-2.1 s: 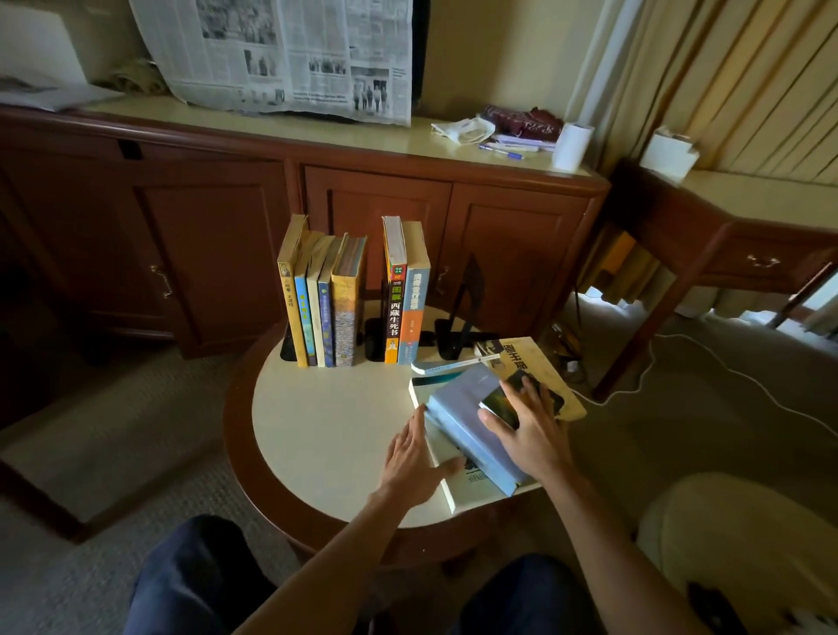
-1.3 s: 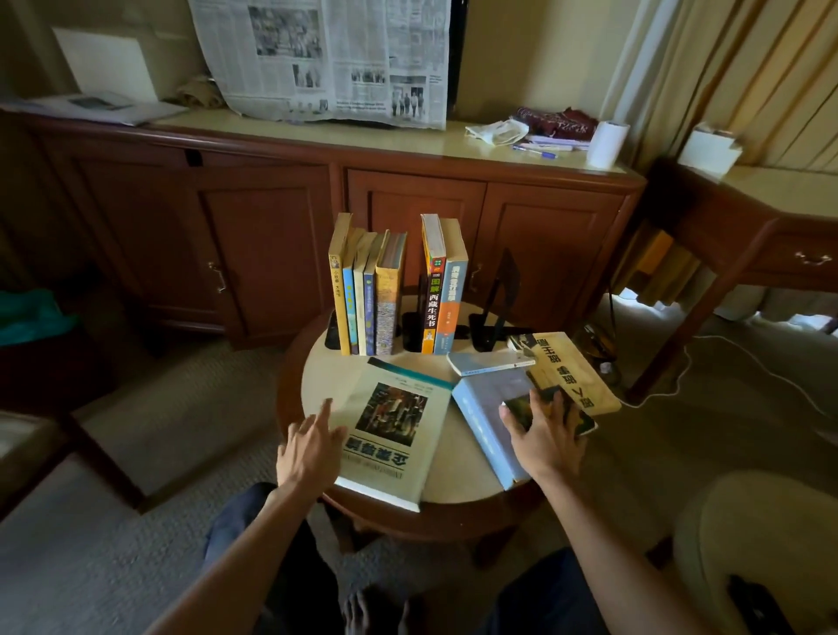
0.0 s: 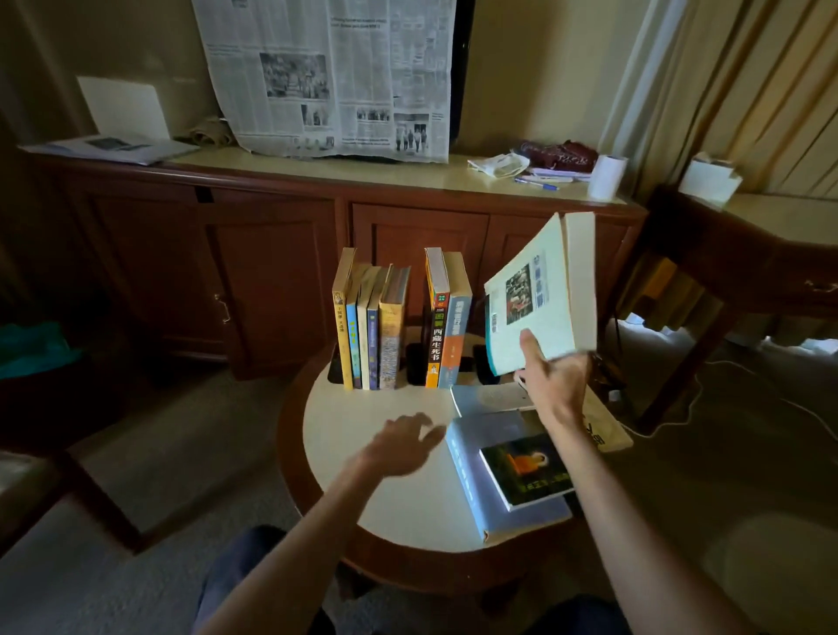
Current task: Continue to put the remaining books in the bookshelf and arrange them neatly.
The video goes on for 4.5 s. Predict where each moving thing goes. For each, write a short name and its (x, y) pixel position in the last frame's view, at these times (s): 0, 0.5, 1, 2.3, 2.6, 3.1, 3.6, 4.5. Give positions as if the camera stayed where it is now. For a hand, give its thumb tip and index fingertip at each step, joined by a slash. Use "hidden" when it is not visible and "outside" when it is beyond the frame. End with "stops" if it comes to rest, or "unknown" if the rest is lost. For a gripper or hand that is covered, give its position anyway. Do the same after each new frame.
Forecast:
white book with teal trim: (540, 295) (482, 312) (477, 311) (470, 318) stops
thick lavender-blue book: (498, 474) (498, 474) (498, 474) (499, 475) (493, 480) (437, 475) (432, 421) (529, 325)
small dark book with orange Buddha cover: (529, 469) (529, 469) (529, 469) (527, 472) (504, 476) (474, 476) (495, 479) (495, 479)
left hand: (441, 427)/(430, 421) (414, 466)/(399, 436) (414, 466)/(399, 437) (486, 461)/(453, 446) (463, 462)/(452, 457) (424, 451)/(407, 422) (414, 398)/(402, 364) (506, 421)/(479, 373)
right hand: (524, 337)/(539, 331) (471, 326)/(482, 327) (465, 332)/(475, 333) (503, 436)/(511, 411) (497, 455)/(511, 433) (472, 460)/(481, 448) (495, 408)/(494, 421) (534, 301)/(540, 299)

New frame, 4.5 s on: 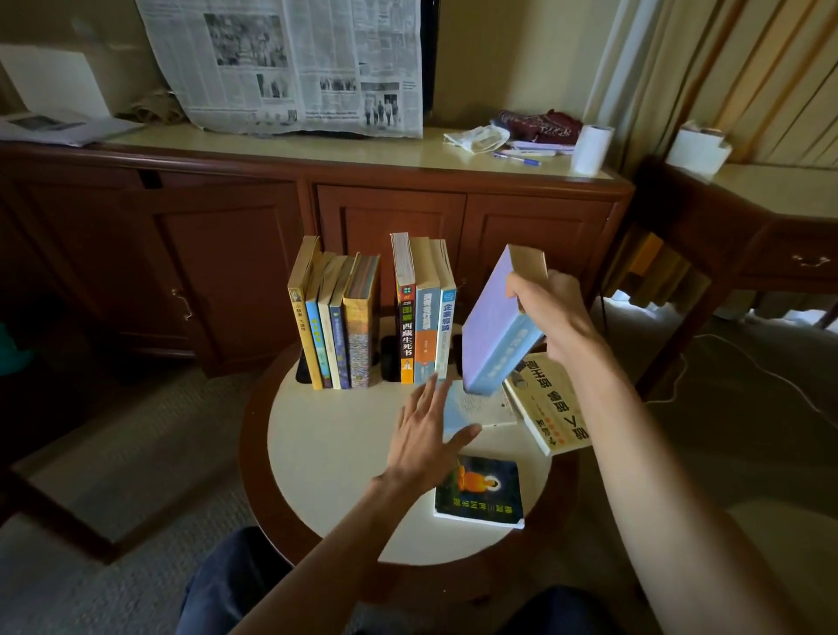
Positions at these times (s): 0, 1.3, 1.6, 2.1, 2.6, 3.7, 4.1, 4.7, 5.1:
thick lavender-blue book: (504, 321) (464, 323) stops
pale yellow book with black characters: (550, 403) (550, 403) (555, 398) (534, 452) (523, 480) (535, 555) (485, 517) (450, 404) (387, 341)
small dark book with orange Buddha cover: (481, 490) (481, 490) (481, 490) (450, 468) (410, 490) stops
left hand: (482, 424)/(453, 372) (455, 449)/(446, 422) (437, 447)/(431, 426) (442, 448)/(436, 451) (491, 517)/(458, 499) (546, 520)/(533, 503) (468, 475)/(477, 456) (378, 341)/(405, 365) (403, 476)/(397, 437)
right hand: (508, 295)/(515, 293) (524, 270)/(519, 268) (524, 433)/(541, 397) (503, 462)/(508, 449) (537, 464)/(530, 454) (532, 508)/(529, 511) (504, 523)/(496, 475) (447, 429)/(461, 423) (380, 348)/(397, 351)

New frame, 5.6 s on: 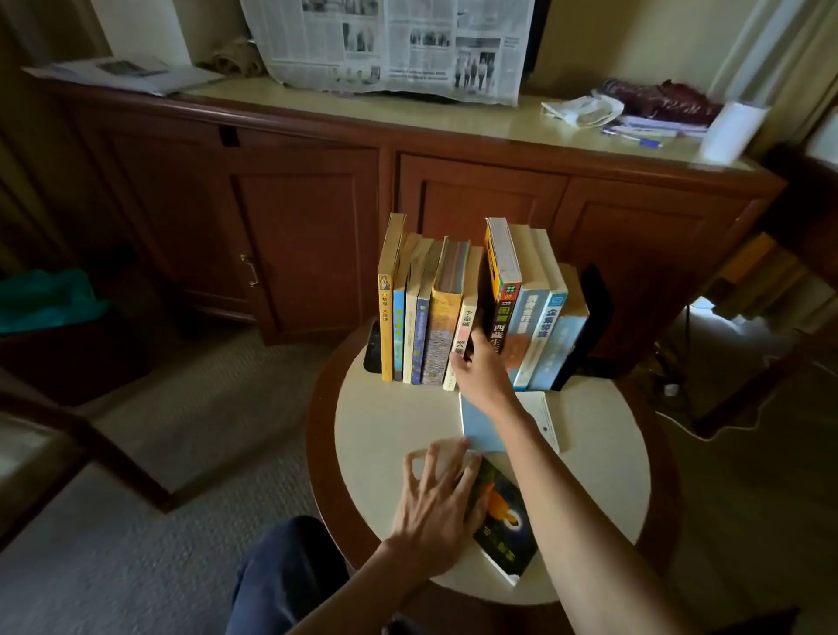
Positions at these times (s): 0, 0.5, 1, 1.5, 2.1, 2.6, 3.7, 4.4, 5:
thin sky-blue and white booklet: (491, 424) (491, 424) (491, 424) (563, 461) (544, 454) (515, 398) (471, 343) stops
small dark book with orange Buddha cover: (500, 517) (500, 517) (500, 517) (500, 517) (500, 517) (500, 517) (500, 517) (470, 473) (493, 463)
left hand: (488, 493)/(476, 452) (486, 494)/(476, 452) (485, 495)/(475, 451) (463, 471)/(442, 451) (505, 439)/(502, 436) (471, 429)/(456, 403) (459, 452)/(449, 414) (463, 449)/(433, 429) (477, 426)/(473, 407)
right hand: (454, 355)/(459, 331) (455, 357)/(459, 328) (477, 387)/(478, 365) (534, 477)/(546, 466) (592, 435)/(571, 435) (520, 418)/(529, 394) (463, 363)/(472, 330) (476, 434)/(475, 414) (505, 456)/(502, 456)

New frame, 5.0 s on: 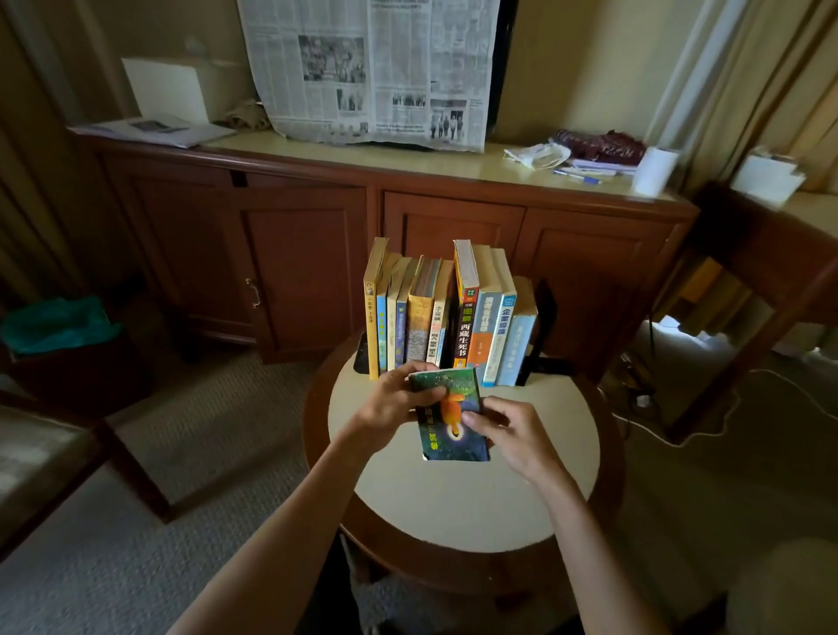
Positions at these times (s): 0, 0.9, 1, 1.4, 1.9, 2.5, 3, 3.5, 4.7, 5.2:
small dark book with orange Buddha cover: (450, 414) (458, 380) (457, 372) (447, 342) (447, 356) (443, 349) (444, 353) (445, 356) (446, 358) (444, 350)
left hand: (442, 395)/(439, 380) (433, 384)/(435, 392) (430, 415)/(421, 404) (430, 446)/(428, 412) (433, 445)/(428, 408) (431, 441)/(432, 415) (449, 326)/(463, 291) (438, 317)/(443, 301) (438, 348)/(445, 293) (362, 364)/(383, 361)
right hand: (463, 415)/(462, 418) (453, 404)/(456, 398) (457, 397)/(458, 399) (442, 362)/(449, 365) (438, 383)/(445, 387) (442, 357)/(446, 375) (444, 375)/(447, 384) (440, 373)/(445, 385) (438, 378)/(446, 381) (434, 398)/(425, 394)

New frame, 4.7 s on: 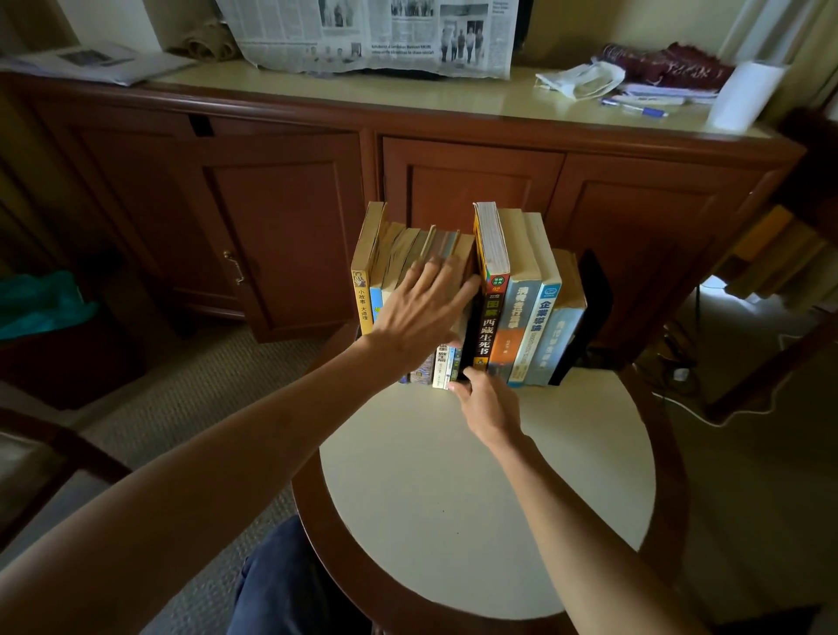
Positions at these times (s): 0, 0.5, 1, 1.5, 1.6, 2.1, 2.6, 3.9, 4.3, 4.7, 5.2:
left hand: (452, 351)/(462, 279) (355, 376)/(381, 373) (353, 403)/(385, 390) (355, 394)/(385, 383) (356, 394)/(385, 382) (378, 404)/(409, 393) (386, 397)/(416, 383) (397, 402)/(427, 379) (437, 409)/(459, 407) (442, 400)/(470, 393) (441, 396)/(468, 390)
right hand: (452, 380)/(462, 383) (448, 408)/(437, 402) (404, 392)/(391, 394) (404, 385)/(400, 384) (404, 385)/(402, 383) (440, 403)/(429, 402) (443, 394)/(432, 397) (444, 393)/(448, 388) (488, 407)/(469, 403) (476, 393)/(463, 390) (476, 391)/(464, 386)

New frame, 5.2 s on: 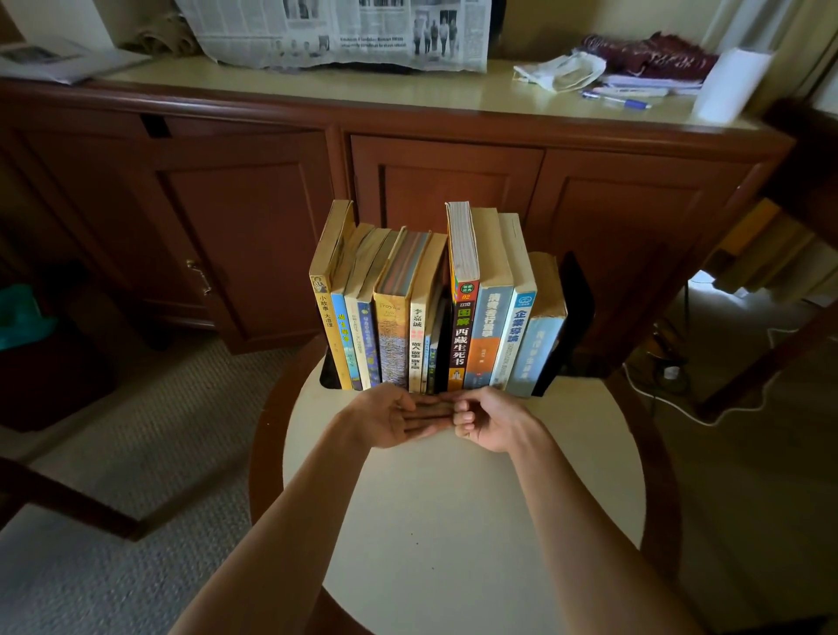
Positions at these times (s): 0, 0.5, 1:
right hand: (454, 407)/(442, 401) (479, 416)/(473, 416) (480, 403)/(462, 406)

